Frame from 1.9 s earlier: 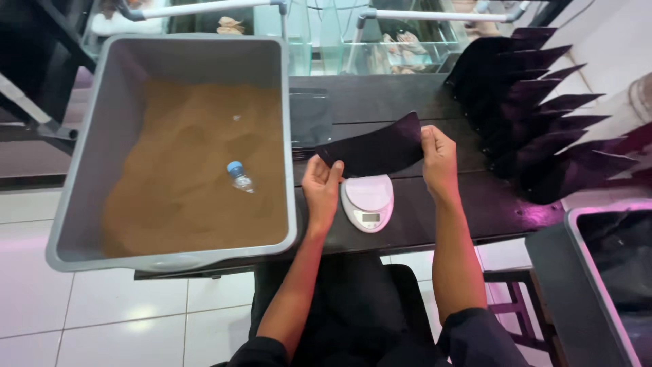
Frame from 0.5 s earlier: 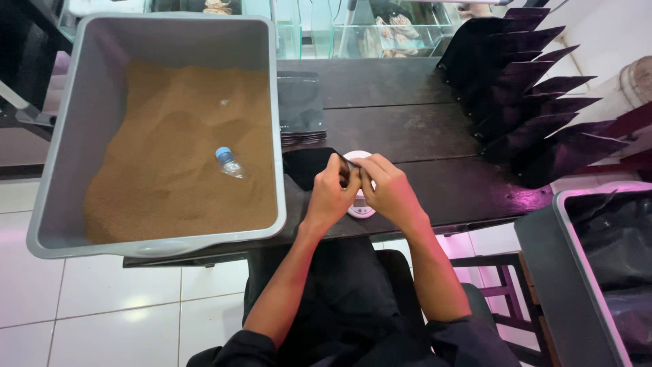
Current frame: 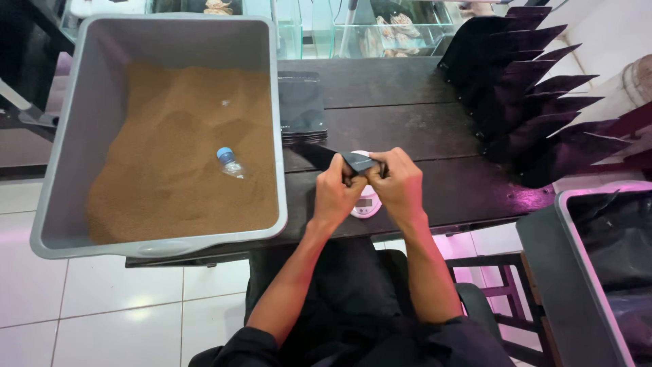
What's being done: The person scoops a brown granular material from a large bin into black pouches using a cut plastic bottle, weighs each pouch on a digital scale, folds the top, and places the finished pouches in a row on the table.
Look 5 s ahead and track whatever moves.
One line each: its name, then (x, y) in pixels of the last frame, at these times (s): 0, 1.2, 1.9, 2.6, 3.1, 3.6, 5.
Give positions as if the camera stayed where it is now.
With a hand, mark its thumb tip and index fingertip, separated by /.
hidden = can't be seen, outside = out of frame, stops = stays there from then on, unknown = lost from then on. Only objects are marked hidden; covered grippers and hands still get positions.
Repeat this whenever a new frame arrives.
black stand-up pouch: (334, 160) (349, 139) (364, 148) (371, 151) (403, 161) (391, 169) (115, 164)
cut plastic bottle scoop with blue cap: (231, 164) (231, 164) (231, 164) (231, 164) (231, 164) (231, 164) (242, 182)
left hand: (355, 177)/(347, 177) (336, 152)/(314, 123) (325, 131)/(311, 116) (329, 128)/(324, 131) (349, 162)/(347, 163) (394, 202)/(386, 136) (137, 192)/(73, 135)
right hand: (379, 165)/(371, 157) (360, 183)/(356, 159) (380, 190)/(385, 161) (376, 192)/(387, 162) (448, 172)/(438, 168) (403, 189)/(405, 179) (241, 176)/(240, 164)

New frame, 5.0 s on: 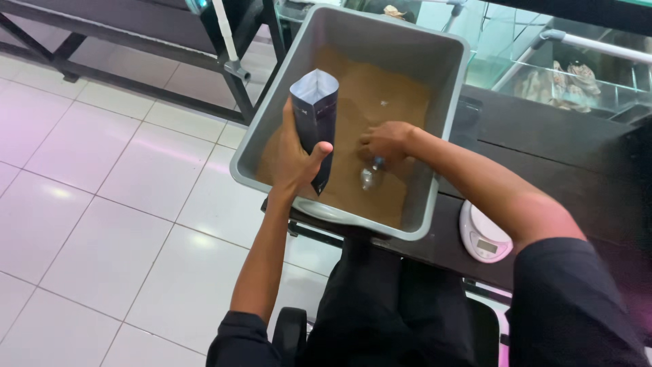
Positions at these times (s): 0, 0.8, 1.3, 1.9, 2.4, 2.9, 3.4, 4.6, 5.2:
black stand-up pouch: (317, 124) (309, 120) (325, 124) (338, 136) (320, 126) (325, 126) (332, 131) (329, 126) (331, 133)
cut plastic bottle scoop with blue cap: (371, 173) (360, 133) (365, 152) (362, 107) (375, 136) (383, 141) (360, 103) (390, 101) (365, 88)
left hand: (330, 152)/(293, 91) (330, 137)/(287, 86) (347, 145)/(302, 90) (357, 160)/(325, 109) (344, 136)/(302, 102) (348, 143)/(307, 101) (354, 152)/(317, 106) (351, 145)/(312, 102) (352, 152)/(318, 106)
right hand: (374, 168)/(376, 157) (378, 131)/(369, 116) (378, 162)/(368, 147) (386, 104)/(382, 105) (392, 119)/(380, 116) (395, 149)/(384, 129) (383, 108)/(372, 92) (410, 108)/(404, 86) (394, 93)/(377, 76)

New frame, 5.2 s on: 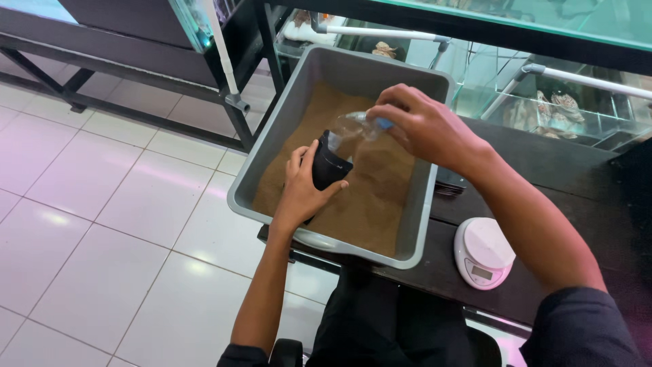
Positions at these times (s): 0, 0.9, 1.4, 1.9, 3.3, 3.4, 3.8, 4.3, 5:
cut plastic bottle scoop with blue cap: (360, 126) (383, 147) (356, 126) (362, 184) (382, 126) (381, 157) (367, 197) (383, 113) (364, 162)
right hand: (387, 131)/(371, 116) (400, 158)/(393, 138) (384, 137)/(368, 114) (379, 188)/(374, 185) (403, 127)/(390, 118) (398, 155)/(387, 149) (371, 210)/(367, 198) (404, 124)/(400, 93) (376, 146)/(366, 147)

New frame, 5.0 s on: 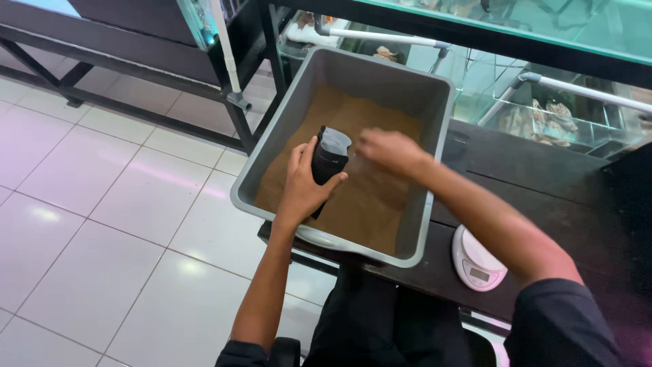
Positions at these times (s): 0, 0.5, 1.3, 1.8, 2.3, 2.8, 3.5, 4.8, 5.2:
black stand-up pouch: (329, 161) (328, 160) (329, 165) (327, 162) (329, 162) (325, 163) (314, 155) (319, 160) (319, 160)
cut plastic bottle scoop with blue cap: (363, 163) (372, 174) (356, 115) (348, 208) (387, 123) (357, 117) (353, 190) (369, 159) (357, 205)
left hand: (347, 176)/(315, 137) (347, 175)/(314, 137) (349, 180)/(316, 140) (346, 174)/(313, 136) (347, 175)/(316, 137) (344, 175)/(313, 138) (334, 163)/(297, 131) (337, 169)/(305, 136) (337, 170)/(305, 137)
right hand: (375, 148)/(366, 148) (381, 186)/(377, 165) (384, 122)/(366, 101) (357, 222)/(352, 213) (400, 133)/(396, 113) (381, 122)/(365, 107) (362, 201)/(350, 187) (379, 153)/(371, 145) (363, 221)/(353, 210)

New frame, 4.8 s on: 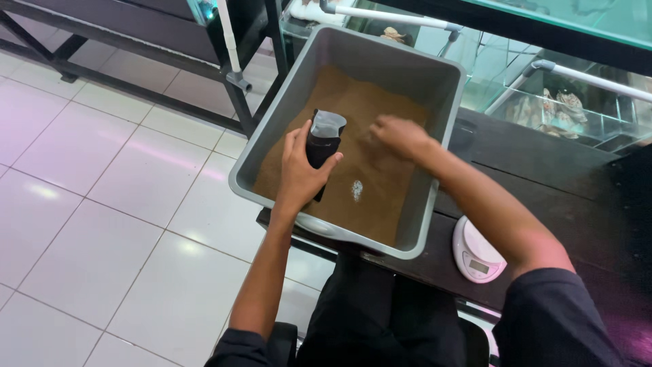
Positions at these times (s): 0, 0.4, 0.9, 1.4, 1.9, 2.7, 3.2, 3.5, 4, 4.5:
black stand-up pouch: (323, 146) (323, 146) (327, 148) (331, 152) (330, 150) (330, 152) (329, 152) (326, 148) (388, 143) (531, 192)
cut plastic bottle scoop with blue cap: (373, 146) (359, 193) (389, 112) (354, 111) (362, 194) (380, 105) (378, 148) (364, 202) stops
left hand: (341, 156)/(308, 121) (341, 157)/(309, 121) (345, 160)/(315, 124) (347, 167)/(321, 126) (346, 163)/(318, 125) (345, 164)/(322, 127) (345, 164)/(320, 125) (342, 156)/(323, 136) (413, 155)/(392, 131) (567, 217)/(542, 158)
right hand: (384, 140)/(376, 132) (365, 209)/(355, 198) (407, 125)/(405, 102) (385, 119)/(366, 102) (376, 198)/(375, 197) (400, 116)/(387, 95) (400, 152)/(388, 137) (357, 194)/(354, 143) (370, 181)/(394, 125) (503, 215)/(537, 180)

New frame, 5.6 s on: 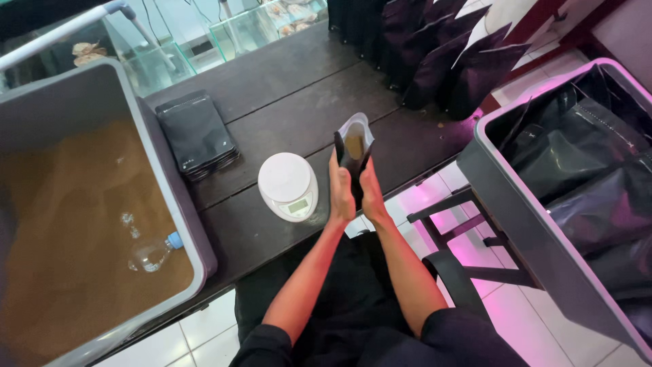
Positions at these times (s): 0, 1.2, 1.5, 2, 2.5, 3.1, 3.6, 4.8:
black stand-up pouch: (354, 155) (309, 146) (288, 158) (291, 161) (291, 161) (282, 151) (199, 176) (196, 178)
left hand: (343, 163)/(338, 139) (285, 158)/(282, 152) (265, 170)/(261, 166) (228, 192)/(231, 186) (238, 190)/(237, 185) (260, 166)/(262, 166) (198, 199)/(185, 195) (213, 205)/(193, 202)
right hand: (362, 165)/(361, 140) (332, 148)/(334, 149) (308, 157)/(309, 159) (343, 150)/(334, 143) (326, 160)/(322, 152) (306, 163)/(306, 157) (229, 207)/(236, 147) (230, 195)/(225, 149)

